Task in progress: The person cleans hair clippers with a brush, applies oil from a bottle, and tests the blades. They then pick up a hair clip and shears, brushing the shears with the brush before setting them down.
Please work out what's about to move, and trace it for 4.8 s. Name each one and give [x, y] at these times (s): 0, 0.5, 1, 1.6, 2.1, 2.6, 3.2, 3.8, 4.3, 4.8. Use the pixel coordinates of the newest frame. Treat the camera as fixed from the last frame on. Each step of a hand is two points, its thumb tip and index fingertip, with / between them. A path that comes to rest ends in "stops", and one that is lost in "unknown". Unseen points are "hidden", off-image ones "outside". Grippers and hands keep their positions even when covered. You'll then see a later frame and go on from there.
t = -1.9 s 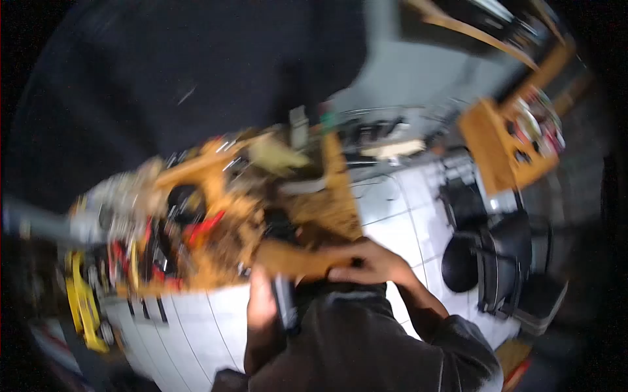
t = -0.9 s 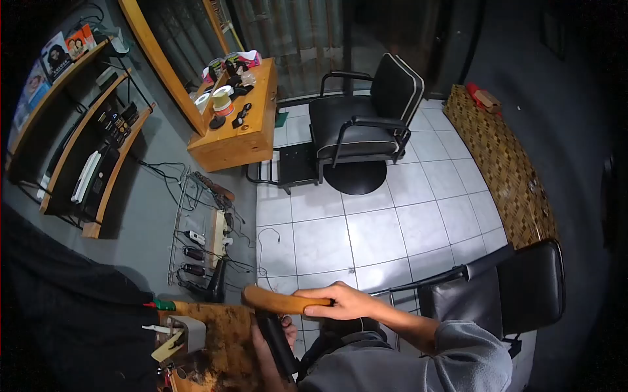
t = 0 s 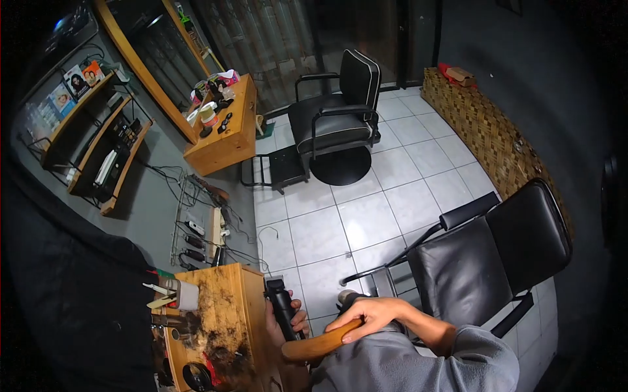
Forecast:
black cordless hair clipper: [284, 316] [301, 315] [297, 284] [319, 298] [312, 298] [303, 303] [271, 332] outside [230, 363] [204, 302]
wooden hair brush: [322, 342] [318, 297] [322, 321] [346, 246] [335, 248] [315, 272] [282, 307] [234, 344] [228, 328] [223, 329]
left hand: [264, 300]/[287, 290] [269, 281]/[293, 269] [282, 268]/[291, 268] [303, 279]/[329, 279] [308, 289]/[319, 286] [318, 296]/[311, 290] [282, 329]/[253, 326] [241, 386]/[242, 386] [230, 354]/[230, 354] [199, 294]/[204, 297]
right hand: [346, 341]/[326, 331] [338, 305]/[327, 287] [348, 320]/[332, 306] [354, 268]/[353, 251] [344, 269]/[343, 251] [330, 280]/[325, 261] [292, 321]/[281, 303] [254, 344]/[237, 343] [234, 329]/[215, 318] [200, 272]/[191, 268]

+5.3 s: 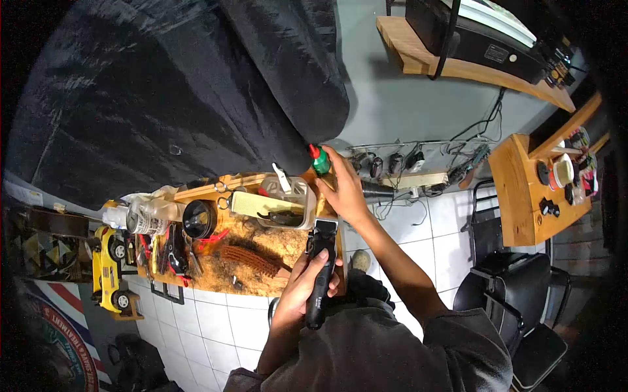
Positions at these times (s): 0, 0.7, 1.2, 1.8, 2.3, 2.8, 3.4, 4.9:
black cordless hair clipper: [320, 269] [322, 266] [318, 279] [295, 284] [287, 276] stops
green oil bottle with red nozzle: [321, 163] [334, 170] [372, 264] [343, 281] [333, 276] [339, 272] [346, 277] [332, 275]
left hand: [323, 251]/[328, 253] [326, 249]/[331, 251] [332, 284]/[334, 266] [308, 290]/[310, 274] [300, 283]/[301, 266] [297, 284]/[298, 269] [294, 279]/[296, 265] [294, 281]/[293, 265]
right hand: [319, 180]/[328, 146] [331, 183]/[342, 154] [361, 276]/[375, 252] [332, 289]/[349, 264] [328, 283]/[343, 261] [332, 273]/[344, 260] [342, 275]/[352, 265] [328, 273]/[341, 261]

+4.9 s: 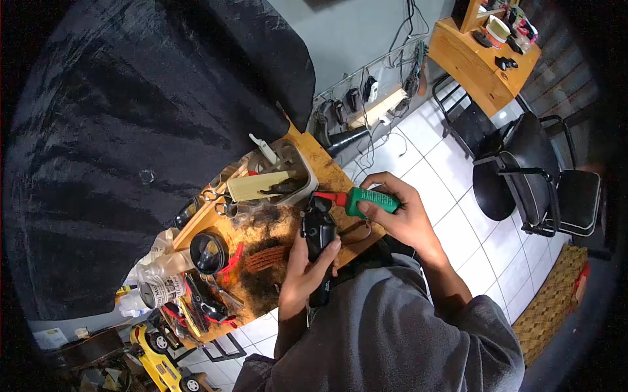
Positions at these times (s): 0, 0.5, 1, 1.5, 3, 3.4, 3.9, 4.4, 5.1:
black cordless hair clipper: [320, 243] [320, 239] [332, 227] [328, 223] [314, 268] [309, 273] [314, 266] [310, 276] [303, 260]
green oil bottle with red nozzle: [369, 203] [378, 188] [324, 126] [294, 116] [292, 124] stops
left hand: [335, 240]/[324, 227] [336, 237]/[325, 225] [349, 223]/[335, 207] [345, 221]/[332, 202] [284, 268]/[307, 241] [280, 276]/[300, 247] [306, 288]/[287, 254] [312, 296]/[287, 256] [304, 274]/[282, 241]
right hand: [362, 208]/[366, 189] [372, 203]/[370, 187] [320, 142]/[326, 116] [296, 131]/[294, 102] [331, 290]/[327, 241] [327, 296]/[323, 252] [339, 299]/[334, 278] [344, 303]/[335, 285] [338, 288]/[331, 271]

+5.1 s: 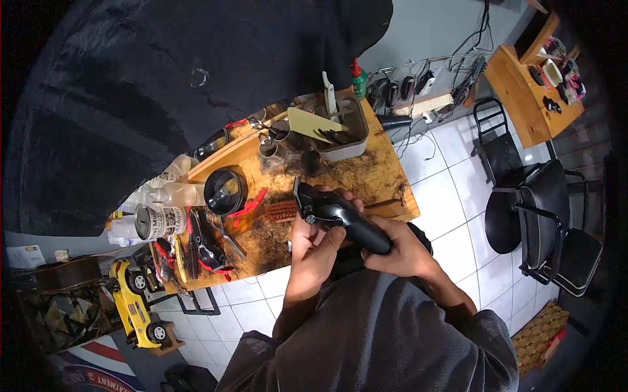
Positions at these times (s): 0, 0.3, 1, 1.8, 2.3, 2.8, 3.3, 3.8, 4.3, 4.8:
black cordless hair clipper: [341, 216] [334, 204] [326, 203] [330, 208] [332, 207] [336, 208] [328, 207] [335, 198] stops
left hand: [345, 228]/[327, 189] [334, 211]/[320, 179] [331, 215]/[313, 174] [330, 205]/[316, 176] [333, 214]/[317, 176] [334, 221]/[321, 177] [323, 216]/[313, 178] [293, 204]/[307, 168] [321, 198]/[314, 158] [331, 208]/[312, 159]
right hand: [367, 256]/[364, 237] [360, 248]/[358, 222] [340, 252]/[343, 214] [350, 253]/[351, 218] [353, 253]/[352, 223] [356, 254]/[351, 221] [348, 252]/[351, 221] [364, 231]/[369, 194] [361, 222]/[368, 188] [364, 224]/[368, 193]

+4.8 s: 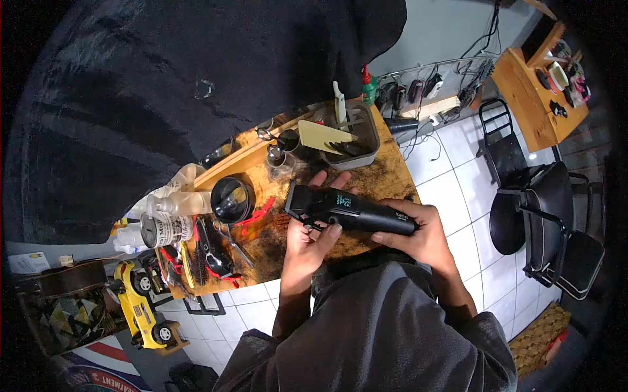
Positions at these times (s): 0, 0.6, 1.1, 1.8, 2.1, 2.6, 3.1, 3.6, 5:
black cordless hair clipper: [348, 210] [347, 209] [349, 206] [367, 203] [368, 205] [370, 215] [367, 219] [366, 215] [368, 229]
left hand: [342, 223]/[322, 172] [332, 225]/[330, 185] [319, 210]/[320, 176] [315, 216]/[312, 198] [325, 217]/[319, 190] [330, 235]/[316, 199] [335, 242]/[324, 218] [319, 236]/[312, 200] [312, 236]/[307, 217]
right hand: [374, 238]/[378, 206] [372, 237]/[380, 207] [375, 236]/[384, 204] [398, 217]/[406, 185] [399, 218]/[410, 183] [414, 203]/[413, 193] [404, 200]/[400, 199] [397, 222]/[413, 197] [401, 240]/[393, 215]

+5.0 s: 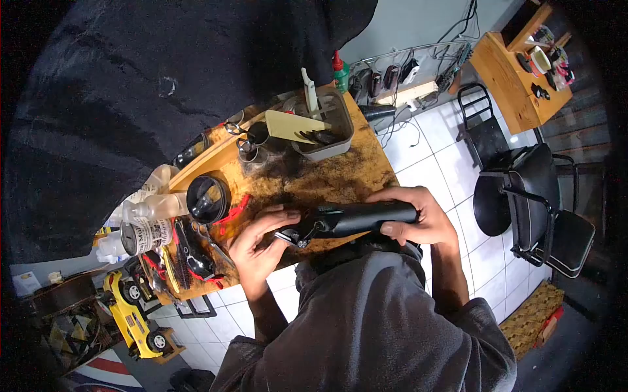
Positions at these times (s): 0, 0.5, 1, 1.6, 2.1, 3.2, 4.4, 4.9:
black cordless hair clipper: [346, 220] [345, 241] [329, 232] [329, 212] [338, 222] [358, 198] [401, 231] [424, 205]
left hand: [290, 230]/[282, 212] [292, 233]/[293, 221] [284, 215]/[296, 191] [300, 213]/[314, 219] [304, 215]/[320, 227] [344, 208]/[333, 174] [395, 268]/[408, 240] [426, 234]/[441, 187]
right hand: [383, 229]/[372, 203] [369, 244]/[345, 233] [338, 252]/[328, 249] [335, 251]/[331, 215] [335, 258]/[332, 206] [378, 229]/[375, 183] [376, 215]/[379, 190] [384, 215]/[381, 178]

